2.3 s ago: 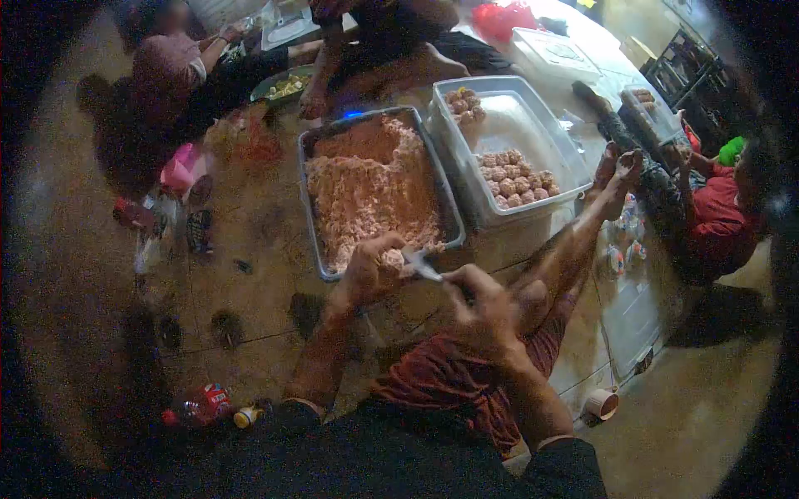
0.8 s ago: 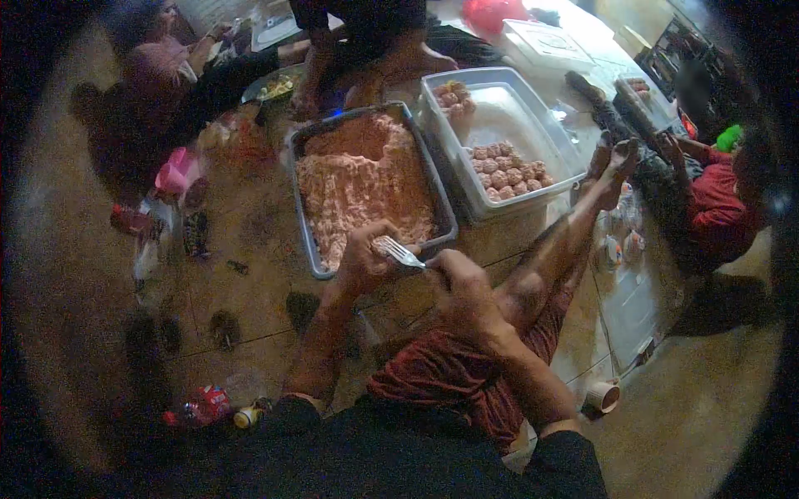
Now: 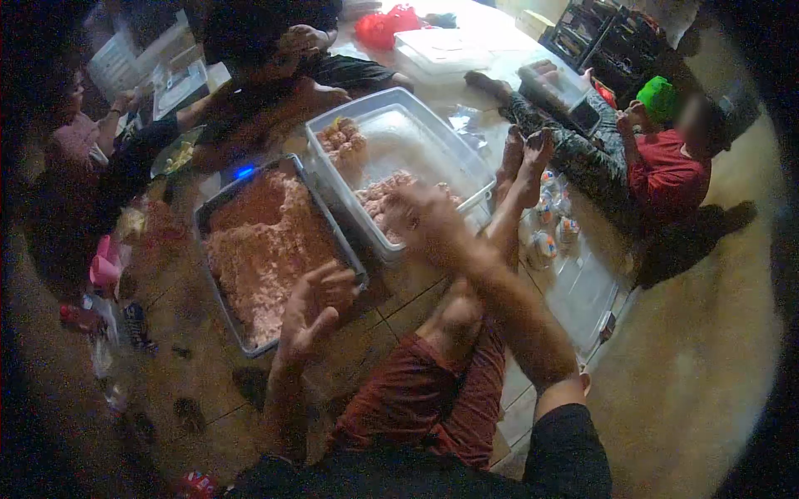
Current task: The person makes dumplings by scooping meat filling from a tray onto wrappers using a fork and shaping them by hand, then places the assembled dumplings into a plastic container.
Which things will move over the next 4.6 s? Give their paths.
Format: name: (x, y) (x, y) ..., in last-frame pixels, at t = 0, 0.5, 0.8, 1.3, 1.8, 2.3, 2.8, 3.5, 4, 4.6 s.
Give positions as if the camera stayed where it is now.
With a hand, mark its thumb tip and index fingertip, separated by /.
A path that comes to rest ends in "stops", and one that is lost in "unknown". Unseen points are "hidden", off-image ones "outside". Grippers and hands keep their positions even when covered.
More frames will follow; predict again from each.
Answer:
metal fork: (351, 282) (351, 282) (351, 282) (351, 282) (309, 266) (305, 277) (304, 293) (297, 302) (301, 326) (300, 337)
meat dumpling: (397, 207) (416, 187) (413, 189) hidden hidden hidden hidden hidden hidden hidden
dumpling wrapper with meat filling: hidden hidden hidden hidden (333, 356) (313, 361) (317, 363) (282, 300) (275, 326) (280, 329)
left hand: (326, 305)/(326, 260) (351, 330)/(351, 307) (354, 329)/(350, 312) (355, 364)/(352, 351) (346, 371)/(331, 351) (315, 359)/(320, 360) (312, 351)/(314, 350) (219, 319)/(270, 286) (223, 317)/(264, 290) (228, 315)/(278, 291)
right hand: (392, 217)/(391, 204) (414, 169)/(418, 170) (424, 157)/(427, 161) (358, 214)/(358, 209) (323, 271)/(318, 260) (323, 269)/(309, 268) (317, 274)/(300, 268) (321, 308)/(307, 297) (340, 339)/(314, 324) (337, 342)/(312, 332)

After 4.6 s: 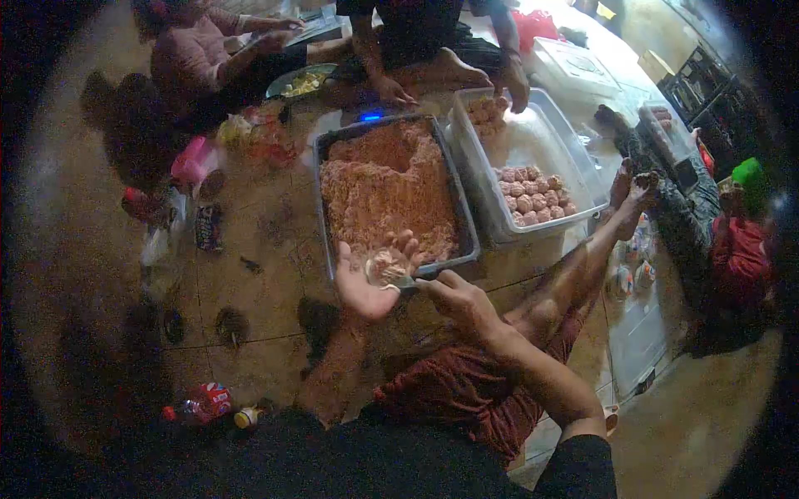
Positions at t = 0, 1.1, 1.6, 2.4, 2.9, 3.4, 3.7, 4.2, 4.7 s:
metal fork: (406, 282) (406, 257) (410, 265) (405, 265) (403, 297) (421, 272) (412, 269) (436, 245) (430, 274)
dumpling wrapper with meat filling: (387, 268) (390, 280) (377, 276) (379, 269) (378, 268) (380, 269) (380, 268) (410, 289) (385, 259)
left hand: (339, 238)/(397, 232) (344, 239)/(405, 250) (334, 235)/(404, 241) (337, 238)/(390, 228) (341, 243)/(388, 236) (340, 240)/(389, 231) (344, 235)/(399, 233) (368, 234)/(393, 234) (405, 268)/(406, 260)
right hand: (442, 298)/(424, 280) (437, 255)/(435, 246) (444, 275)/(436, 262) (440, 277)/(436, 263) (435, 308)/(433, 299) (453, 295)/(444, 277) (447, 295)/(442, 278) (425, 279)/(422, 274) (439, 288)/(435, 283)

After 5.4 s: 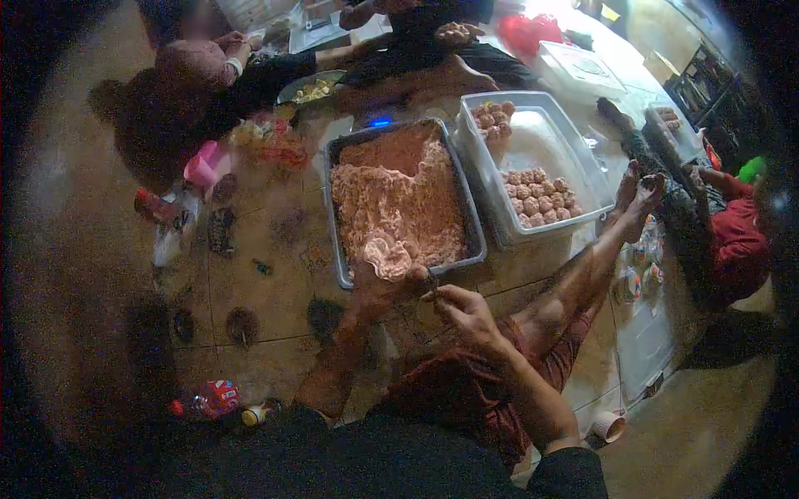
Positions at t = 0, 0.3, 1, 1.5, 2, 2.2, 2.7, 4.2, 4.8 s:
metal fork: (428, 293) (431, 276) (432, 279) (425, 277) (417, 275) (411, 272) (415, 277) (452, 277) (425, 272)
dumpling wrapper with meat filling: (390, 259) (388, 261) (394, 257) (403, 267) (399, 262) (402, 263) (394, 260) (386, 269) (405, 266)
left hand: (424, 274)/(410, 255) (413, 268)/(406, 264) (398, 244)/(399, 247) (425, 288)/(414, 253) (416, 266)/(409, 257) (419, 271)/(409, 259) (417, 269)/(405, 261) (416, 284)/(401, 264) (425, 274)/(414, 263)
right hand: (439, 301)/(428, 296) (443, 295)/(442, 281) (447, 293)/(442, 287) (422, 302)/(415, 291) (440, 294)/(438, 283) (442, 292)/(442, 282) (437, 297)/(440, 289) (466, 292)/(468, 289) (453, 291)/(452, 283)

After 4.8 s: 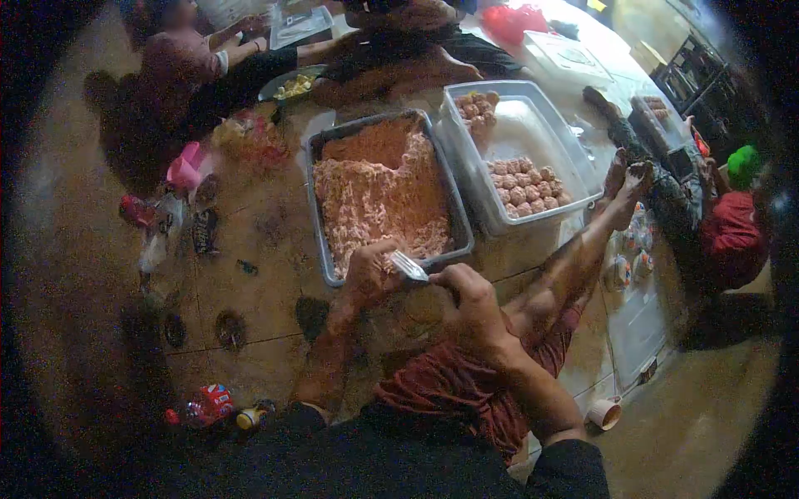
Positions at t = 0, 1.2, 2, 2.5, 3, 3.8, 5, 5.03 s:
metal fork: (411, 267) (447, 250) (494, 267) (489, 264) (440, 198) (439, 229) stops
dumpling wrapper with meat filling: (391, 261) (395, 260) (528, 165) (547, 164) hidden hidden hidden hidden
left hand: (412, 268)/(399, 258) (419, 273)/(408, 251) (537, 155)/(534, 151) (549, 128)/(531, 117) (433, 317)/(434, 307) (423, 319)/(422, 308) (348, 236)/(409, 228) (346, 233)/(405, 222)
right hand: (441, 285)/(439, 277) (465, 275)/(466, 270) (504, 287)/(504, 281) (497, 284)/(498, 278) (458, 198)/(458, 189) (440, 219)/(442, 221) (450, 240)/(447, 233) (448, 243)/(444, 235)

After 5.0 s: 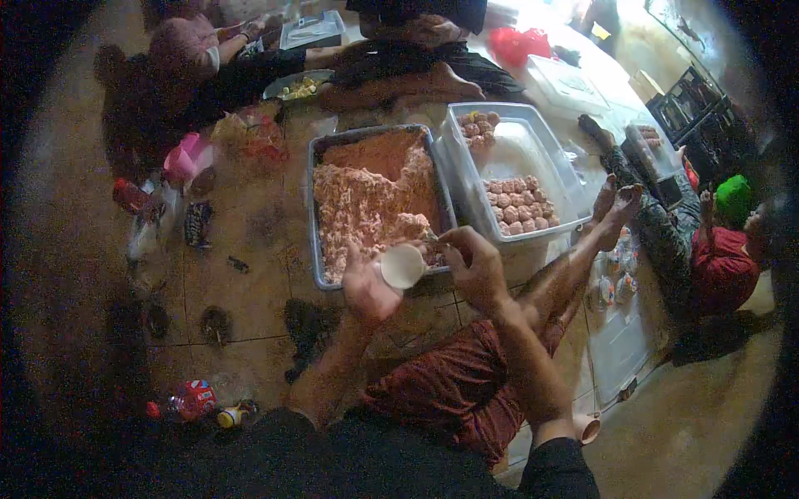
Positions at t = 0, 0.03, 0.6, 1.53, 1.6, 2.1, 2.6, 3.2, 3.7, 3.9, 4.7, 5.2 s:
metal fork: (431, 238) (431, 242) (396, 285) (387, 251) (381, 253) (373, 275) (388, 281) (363, 246) (380, 249) (361, 260) (390, 269) (405, 259)
dumpling wrapper with meat filling: (402, 266) (400, 259) (353, 267) (311, 287) (328, 285) (356, 275) (378, 285) (315, 325) (300, 283) (340, 271) (375, 280) (373, 278)
left hand: (347, 241)/(406, 238) (345, 238)/(403, 232) (310, 243)/(353, 234) (272, 265)/(316, 259) (288, 256)/(340, 254) (316, 243)/(375, 239) (335, 245)/(387, 249) (268, 290)/(321, 294) (257, 266)/(307, 253) (290, 254)/(342, 238) (333, 240)/(393, 248) (343, 235)/(379, 240)
right hand: (446, 252)/(443, 245) (443, 255)/(440, 247) (426, 299)/(418, 281) (405, 254)/(399, 242) (410, 253)/(405, 241) (402, 298)/(388, 280) (415, 293)/(399, 274) (381, 252)/(369, 238) (400, 254)/(397, 246) (387, 277)/(382, 263) (424, 283)/(412, 265) (422, 273)/(423, 266)

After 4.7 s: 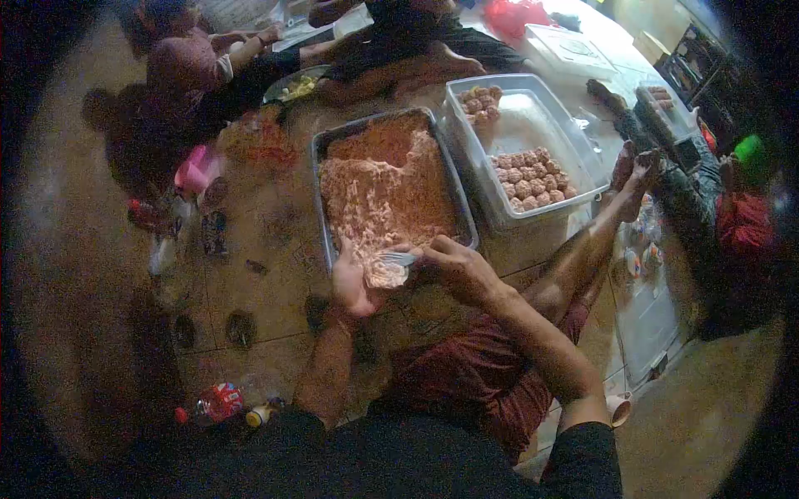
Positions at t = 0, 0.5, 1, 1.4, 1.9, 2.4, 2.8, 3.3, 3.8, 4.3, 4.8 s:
metal fork: (399, 258) (414, 246) (413, 236) (409, 259) (423, 263) (428, 258) (420, 273) (431, 268) (431, 268) (422, 267) (412, 266)
dumpling wrapper with meat filling: (386, 271) (385, 268) (381, 264) (388, 250) (373, 248) (374, 249) (391, 259) (377, 258) (392, 253) (403, 255) (395, 259)
left hand: (339, 234)/(400, 236) (349, 227)/(389, 229) (362, 243)/(390, 237) (399, 256)/(400, 242) (401, 259)/(394, 252) (408, 256)/(385, 235) (422, 272)/(410, 251) (400, 260)/(386, 240) (406, 247)/(396, 240) (426, 260)/(412, 251) (408, 270)/(403, 260)
right hand: (435, 269)/(421, 252) (433, 259)/(434, 252) (424, 255)/(426, 239) (430, 279)/(420, 259) (430, 284)/(418, 282) (439, 277)/(432, 272) (426, 292)/(421, 281) (437, 291)/(429, 289) (441, 292)/(440, 274) (427, 284)/(416, 269) (440, 277)/(438, 268)

